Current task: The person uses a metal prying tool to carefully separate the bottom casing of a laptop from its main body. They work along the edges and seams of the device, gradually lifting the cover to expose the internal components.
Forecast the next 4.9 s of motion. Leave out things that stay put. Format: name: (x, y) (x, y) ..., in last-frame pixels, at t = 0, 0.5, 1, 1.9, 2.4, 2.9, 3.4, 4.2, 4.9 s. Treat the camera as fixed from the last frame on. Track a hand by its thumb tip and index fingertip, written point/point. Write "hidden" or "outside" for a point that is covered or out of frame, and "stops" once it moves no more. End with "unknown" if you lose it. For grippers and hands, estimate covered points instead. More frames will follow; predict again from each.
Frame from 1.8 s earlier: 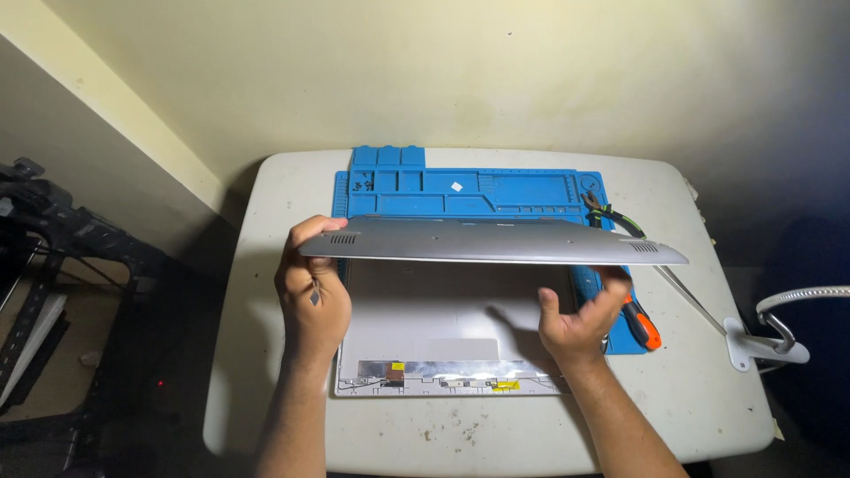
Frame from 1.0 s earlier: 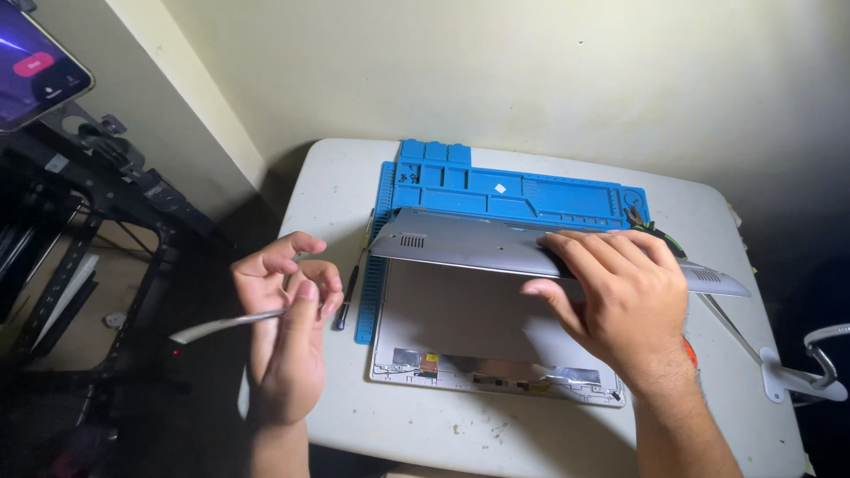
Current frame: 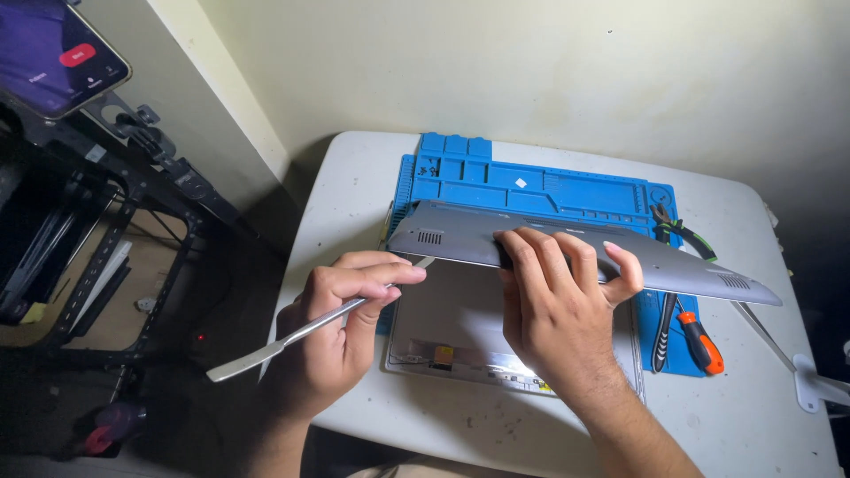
silver-gray laptop: (525, 272) (526, 271) (525, 272) (529, 276) (534, 284) (546, 277) (545, 278) (540, 266) (538, 265)
metal prying tool: (319, 323) (332, 323) (364, 352) (346, 326) (382, 270) (385, 304) (402, 333) (410, 327) (416, 302)
left hand: (381, 292)/(380, 296) (382, 293)/(387, 298) (388, 319)/(404, 319) (371, 284)/(399, 289) (385, 265)/(406, 273) (440, 302)/(444, 299) (444, 306)/(456, 311) (441, 293)/(461, 295) (468, 289)/(474, 287)
right hand: (519, 261)/(503, 238) (518, 261)/(502, 238) (517, 259)/(503, 237) (518, 262)/(501, 238) (516, 270)/(500, 247) (519, 273)/(521, 244) (528, 277)/(532, 252) (519, 281)/(529, 248) (537, 277)/(537, 257)

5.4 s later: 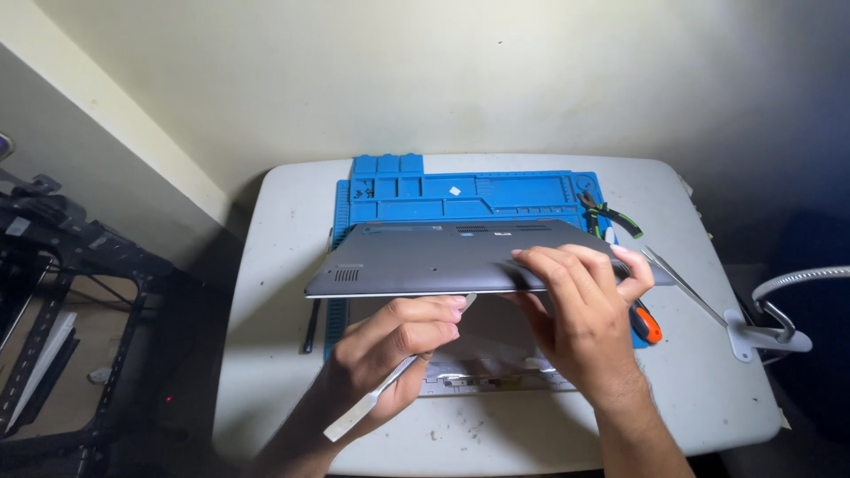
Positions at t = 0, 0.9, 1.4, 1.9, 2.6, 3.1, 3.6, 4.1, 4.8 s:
silver-gray laptop: (465, 276) (485, 287) (489, 286) (495, 284) (470, 284) stops
metal prying tool: (402, 366) (551, 379) (602, 388) (604, 324) (593, 258) (449, 286) (338, 308) (336, 307) (350, 315)
left hand: (433, 327)/(457, 337) (577, 347)/(602, 349) (621, 342)/(631, 345) (630, 304)/(640, 313) (641, 286)/(641, 281) (337, 302)/(331, 277) (333, 305)/(344, 269) (364, 286)/(330, 296) (379, 299)/(336, 309)
right hand: (523, 277)/(519, 257) (634, 296)/(632, 254) (610, 302)/(624, 252) (657, 299)/(630, 259) (637, 293)/(662, 280) (658, 300)/(669, 293) (658, 301)/(665, 288) (658, 291)/(675, 291) (451, 311)/(456, 303)

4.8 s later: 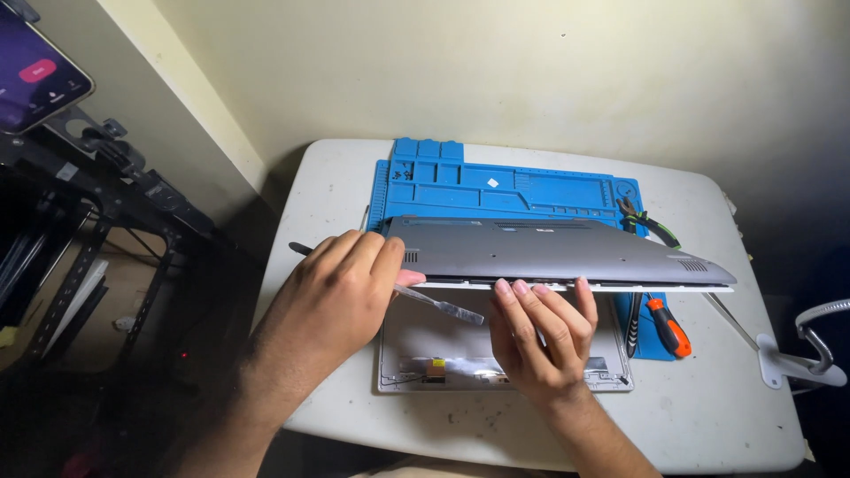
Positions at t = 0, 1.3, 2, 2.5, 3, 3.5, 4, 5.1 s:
silver-gray laptop: (511, 272) hidden hidden (467, 285) stops
metal prying tool: (396, 288) (282, 312) (290, 310) (300, 291) (279, 254) (310, 324) (303, 279) (292, 285)
left hand: (425, 276)/(383, 281) (309, 303)/(310, 305) (320, 297)/(320, 301) (313, 292)/(312, 292) (307, 259)/(307, 262) (339, 304)/(332, 309) (318, 277)/(316, 279) (309, 277)/(310, 277)

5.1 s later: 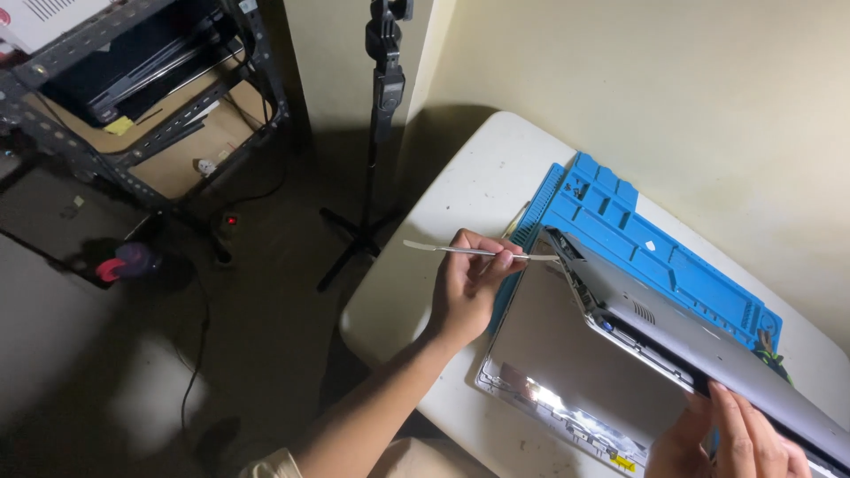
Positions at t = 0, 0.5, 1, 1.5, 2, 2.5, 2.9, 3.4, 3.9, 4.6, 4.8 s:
metal prying tool: (481, 252) (489, 240) (519, 213) (493, 227) (513, 199) (502, 225) (495, 226) (496, 226) (512, 189) (504, 237) (500, 233)
left hand: (506, 256)/(500, 255) (513, 240)/(513, 245) (532, 226)/(530, 226) (517, 228)/(515, 234) (531, 217)/(527, 216) (514, 225)/(512, 229) (513, 226)/(510, 231) (517, 227)/(514, 232) (532, 206)/(523, 205) (525, 235)/(520, 239) (522, 231)/(515, 235)

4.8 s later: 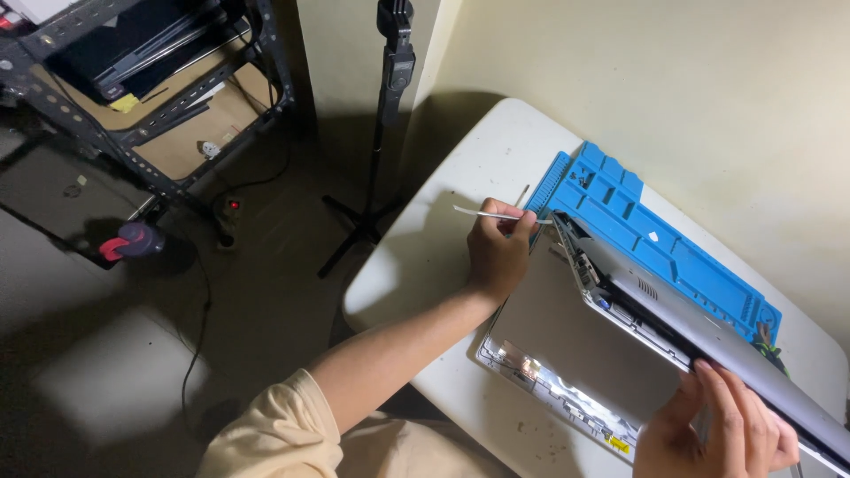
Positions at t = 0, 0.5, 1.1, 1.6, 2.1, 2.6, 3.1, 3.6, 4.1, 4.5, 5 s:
silver-gray laptop: (637, 329) (682, 340) (731, 367) (704, 357) (745, 376) (840, 424) (784, 371) (779, 324) (765, 312) (768, 311) outside
metal prying tool: (505, 216) (567, 368) (629, 357) (655, 353) (664, 333) (578, 314) (513, 285) (480, 262) (496, 228) (530, 234) (533, 211)
left hand: (527, 216)/(520, 219) (616, 347)/(637, 314) (695, 379)/(684, 343) (706, 355)/(697, 341) (724, 347)/(704, 324) (651, 308)/(619, 279) (574, 247)/(573, 241) (538, 219)/(543, 220) (535, 202)/(534, 214) (567, 217)/(561, 229) (576, 199)/(583, 181)
right hand: (699, 366)/(704, 364) (683, 374)/(684, 368) (724, 455)/(746, 463) (781, 428)/(820, 438) outside outside outside outside outside outside outside

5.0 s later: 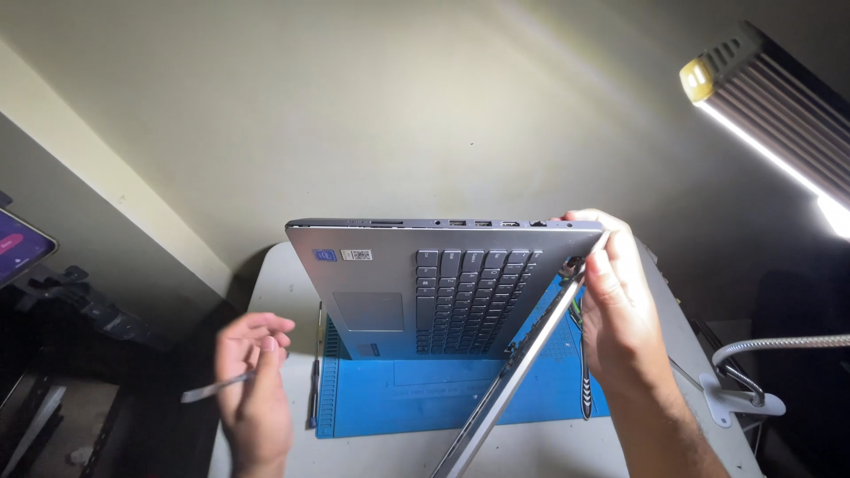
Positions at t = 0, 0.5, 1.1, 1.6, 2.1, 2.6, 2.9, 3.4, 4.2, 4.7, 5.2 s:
silver-gray laptop: (465, 299) (469, 299) (469, 296) (470, 292) (471, 295) (473, 295) (462, 299) (465, 303) (485, 325) (458, 330) (455, 341)
metal prying tool: (239, 378) (262, 326) (323, 246) (321, 223) (362, 234) (383, 308) (273, 243) (285, 290) (303, 360) (409, 323) (448, 362)
left hand: (269, 343)/(273, 323) (254, 340)/(362, 354) (394, 238)/(396, 240) (404, 228)/(405, 230) (429, 231)/(425, 237) (462, 275)/(465, 267) (304, 203)/(295, 170) (391, 325)/(370, 288) (379, 304)/(348, 296) (432, 292)/(449, 293) (470, 328)/(478, 338)
right hand: (593, 254)/(570, 222) (614, 248)/(562, 213) (572, 234)/(543, 222) (572, 237)/(542, 224) (569, 237)/(540, 223) (569, 237)/(542, 219) (565, 238)/(540, 223) (587, 242)/(553, 226) (694, 217)/(635, 229) (579, 249)/(535, 265) (591, 265)/(552, 266)

